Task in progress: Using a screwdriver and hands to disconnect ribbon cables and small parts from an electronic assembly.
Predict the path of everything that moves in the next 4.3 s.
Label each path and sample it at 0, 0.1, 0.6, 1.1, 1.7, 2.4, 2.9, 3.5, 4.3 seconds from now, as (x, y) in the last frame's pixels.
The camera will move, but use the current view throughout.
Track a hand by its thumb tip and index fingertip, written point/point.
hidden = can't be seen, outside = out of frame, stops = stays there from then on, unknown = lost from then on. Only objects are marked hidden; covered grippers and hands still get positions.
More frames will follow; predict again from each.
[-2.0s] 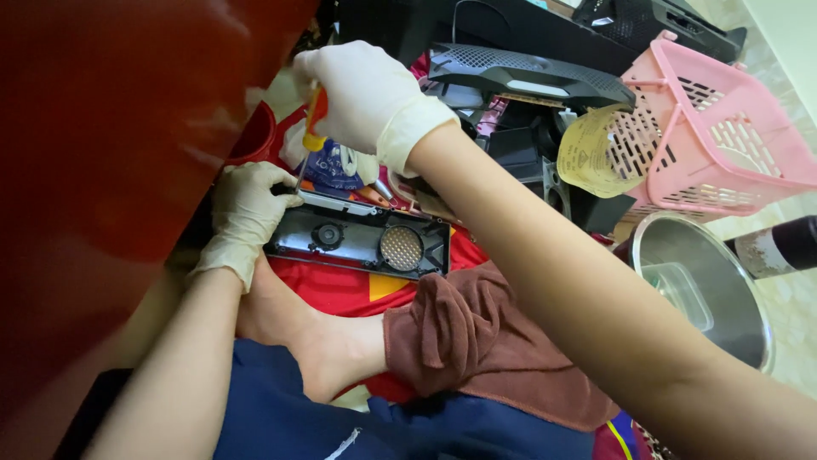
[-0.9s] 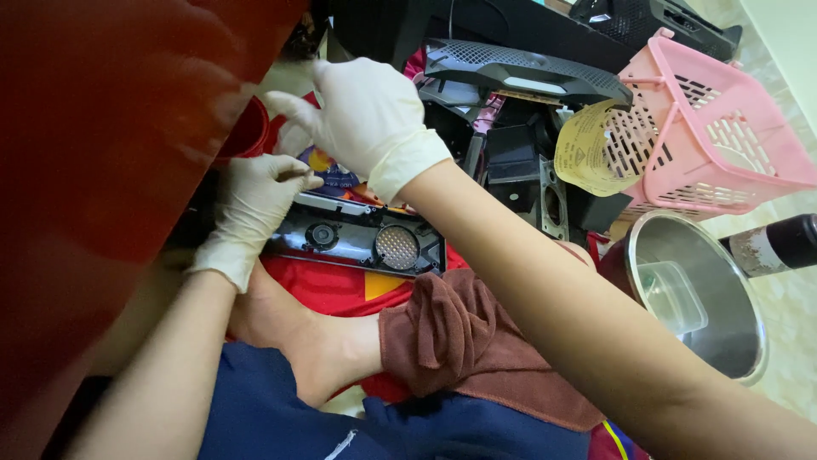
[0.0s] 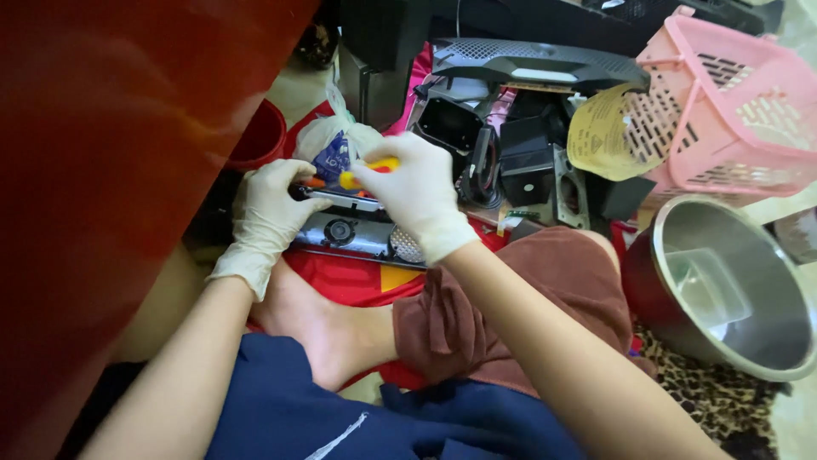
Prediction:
yellow and red screwdriver: (354, 179) (372, 193) (435, 219) (426, 222) stops
left hand: (327, 208)/(313, 175) (315, 211)/(305, 179) (290, 216)/(286, 200) (304, 209)/(295, 195) (301, 202)/(291, 199) (301, 198)/(289, 197) (295, 199)/(291, 196) (293, 193)/(292, 189) (251, 152)/(248, 143)
right hand: (353, 170)/(365, 161) (385, 183)/(395, 175) (469, 217)/(471, 213) (464, 215)/(466, 216) (467, 215)/(468, 215) (468, 216)/(470, 218) (469, 215)/(470, 216) (472, 214)/(472, 217) (473, 224)/(463, 215)

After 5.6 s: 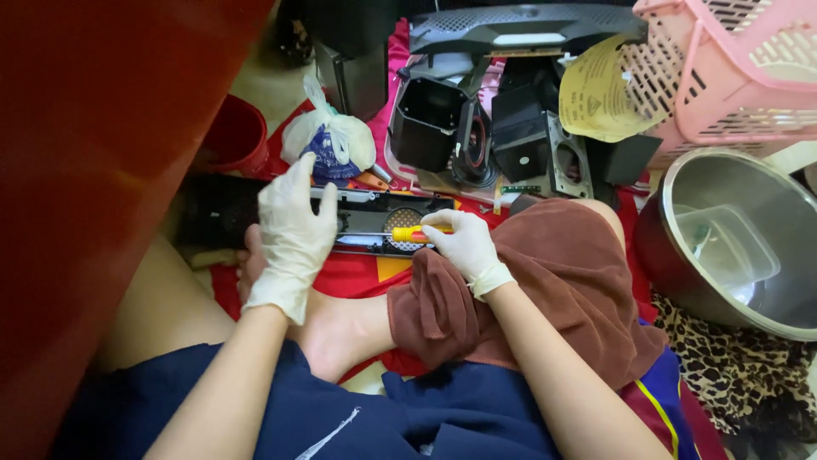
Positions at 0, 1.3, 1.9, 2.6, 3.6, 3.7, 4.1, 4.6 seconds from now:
yellow and red screwdriver: (396, 234) (372, 237) stops
left hand: (333, 188)/(314, 153) (368, 147)/(364, 130) (368, 128)/(386, 115) (309, 131)/(367, 94) (411, 148)/(410, 173) (427, 158)/(414, 168) (487, 232)/(476, 236) (527, 261)/(527, 270)
right hand: (425, 234)/(421, 225) (332, 278)/(350, 299) (353, 294)/(374, 314) (369, 241)/(372, 267) (420, 161)/(405, 162) (441, 135)/(435, 125) (460, 136)/(471, 114) (521, 102)/(524, 122)

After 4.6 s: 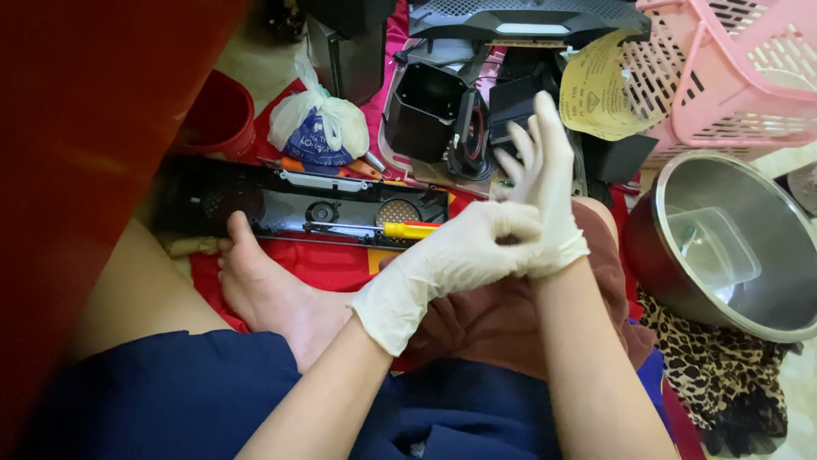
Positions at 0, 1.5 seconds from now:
left hand: (543, 258)/(542, 267) (386, 208)/(381, 204)
right hand: (548, 90)/(537, 113) (380, 159)/(378, 152)

